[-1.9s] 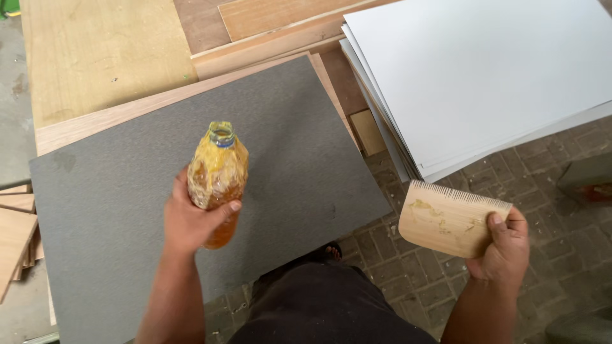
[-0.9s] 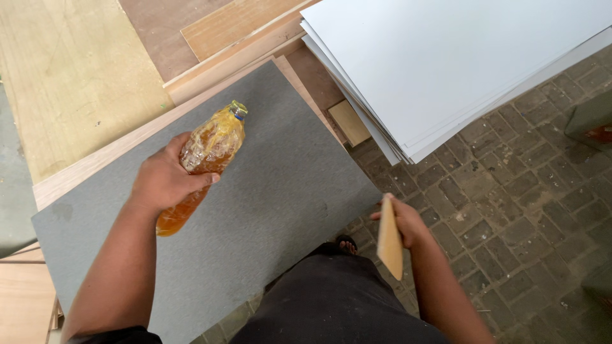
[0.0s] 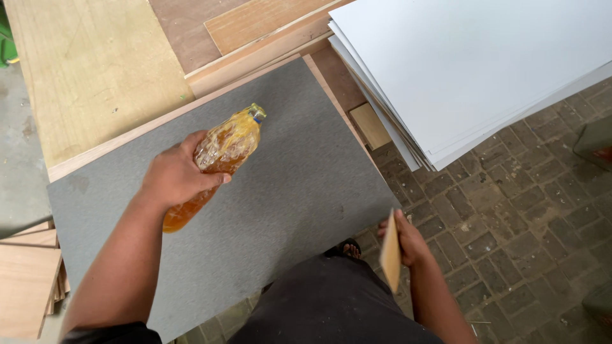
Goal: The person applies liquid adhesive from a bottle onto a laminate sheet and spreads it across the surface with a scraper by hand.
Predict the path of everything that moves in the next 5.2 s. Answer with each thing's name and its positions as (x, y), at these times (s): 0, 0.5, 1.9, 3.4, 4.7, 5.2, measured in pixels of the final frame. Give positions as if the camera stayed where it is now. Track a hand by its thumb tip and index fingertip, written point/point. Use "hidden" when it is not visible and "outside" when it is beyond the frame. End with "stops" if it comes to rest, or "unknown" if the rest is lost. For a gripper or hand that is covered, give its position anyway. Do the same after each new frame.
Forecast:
plastic bottle of amber adhesive: (215, 166) (200, 133) (123, 248) (96, 184) (92, 182) (92, 182)
toothed wooden scraper: (390, 251) (425, 278) (388, 210) (293, 126) (362, 163) (363, 155)
left hand: (228, 178)/(205, 134) (228, 153)/(224, 105) (149, 251)/(119, 213) (114, 183)/(66, 192) (118, 243)/(86, 257) (116, 243)/(86, 259)
right hand: (397, 210)/(379, 227) (442, 261)/(432, 250) (403, 205)/(397, 184) (311, 128)/(295, 123) (372, 152)/(368, 147) (370, 141)/(369, 140)

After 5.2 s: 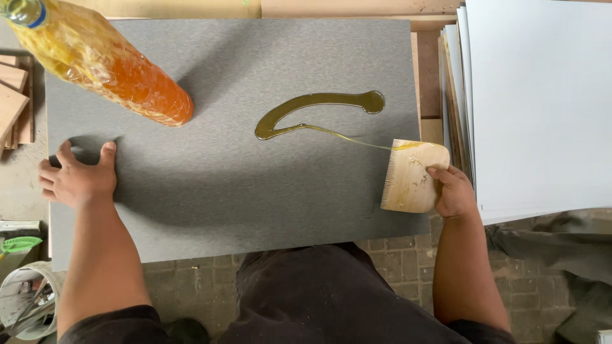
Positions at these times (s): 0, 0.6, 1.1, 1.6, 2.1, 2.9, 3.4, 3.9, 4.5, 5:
toothed wooden scraper: (414, 177) (413, 179) (398, 134) (367, 106) (375, 182) (384, 89) (377, 40) (390, 38) (393, 64) (399, 173)
left hand: (110, 144)/(68, 146) (110, 144)/(62, 145) (255, 229)/(231, 194) (259, 255)/(259, 211) stops
right hand: (431, 169)/(429, 166) (430, 174)/(426, 171) (417, 140)/(420, 129) (382, 119)/(363, 107) (391, 199)/(375, 185) (395, 94)/(390, 90) (406, 52)/(388, 41) (405, 64)/(390, 36) (428, 73)/(399, 63) (422, 185)/(415, 179)

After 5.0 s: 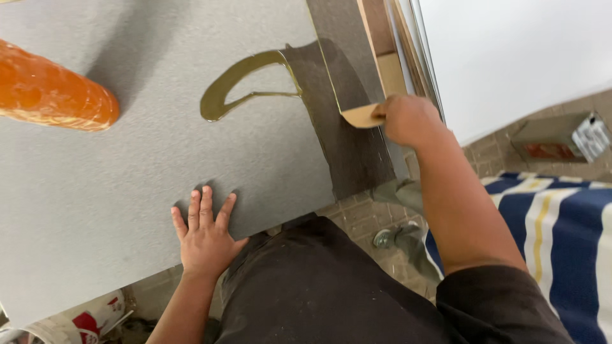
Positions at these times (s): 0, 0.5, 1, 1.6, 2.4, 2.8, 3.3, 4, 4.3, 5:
toothed wooden scraper: (366, 116) (394, 186) outside outside outside outside outside outside outside (291, 20)
right hand: (391, 122)/(383, 118) (429, 198)/(399, 186) (313, 0)/outside outside outside outside outside outside outside (329, 22)/(296, 18)

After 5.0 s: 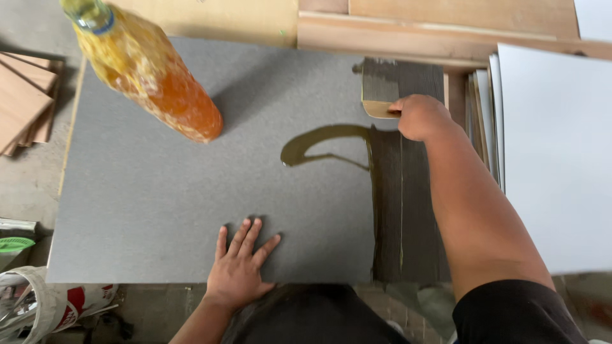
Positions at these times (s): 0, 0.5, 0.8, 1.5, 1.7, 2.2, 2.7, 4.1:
toothed wooden scraper: (384, 110) (398, 272) (401, 276) (384, 71) (381, 66) (377, 71) (370, 180) (339, 70)
left hand: (276, 285)/(276, 237) (275, 283)/(276, 237) (278, 288)/(271, 238) (269, 288)/(267, 235) (268, 289)/(267, 235) (269, 289)/(269, 236) (271, 290)/(273, 237) (230, 248)/(211, 204)
right hand: (419, 123)/(389, 110) (417, 298)/(398, 276) (440, 313)/(410, 277) (400, 89)/(385, 69) (408, 83)/(388, 65) (404, 93)/(384, 71) (393, 198)/(382, 184) (367, 84)/(347, 70)

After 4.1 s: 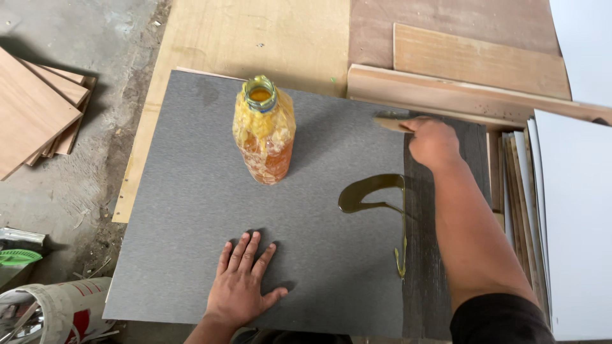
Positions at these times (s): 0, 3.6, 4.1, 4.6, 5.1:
plastic bottle of amber adhesive: (265, 136) (64, 172) (80, 164) (67, 169) (67, 169)
toothed wooden scraper: (395, 124) (376, 268) (372, 256) (371, 220) (361, 163)
left hand: (285, 291)/(272, 246) (73, 197)/(38, 174) (102, 183)/(72, 158) (67, 207)/(39, 185) (157, 261)/(123, 236)
right hand: (424, 140)/(402, 124) (374, 288)/(388, 276) (380, 287)/(383, 266) (391, 249)/(376, 220) (383, 184)/(374, 172)

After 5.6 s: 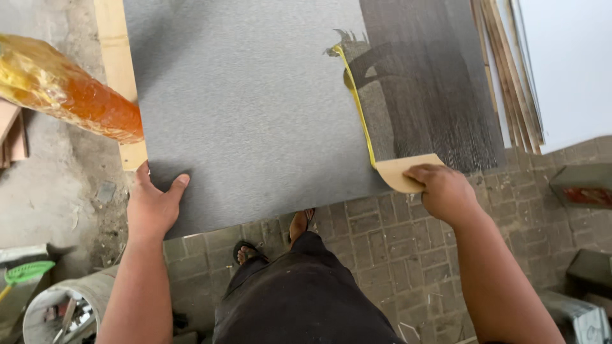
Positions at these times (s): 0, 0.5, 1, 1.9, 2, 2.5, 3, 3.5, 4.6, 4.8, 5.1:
toothed wooden scraper: (406, 173) (393, 77) outside outside (346, 14) (398, 191) (404, 46) outside outside outside outside
left hand: (183, 179)/(144, 165) (182, 177)/(143, 167) (183, 181)/(145, 172) (181, 181)/(143, 172) (181, 180)/(142, 172) (179, 177)/(143, 165) (177, 177)/(141, 164) (185, 185)/(148, 173) (181, 182)/(158, 167) stops
right hand: (431, 188)/(407, 175) (425, 92)/(398, 72) (364, 11)/outside (372, 6)/outside (384, 19)/(356, 17) (421, 201)/(396, 193) (434, 61)/(413, 45) outside outside outside outside

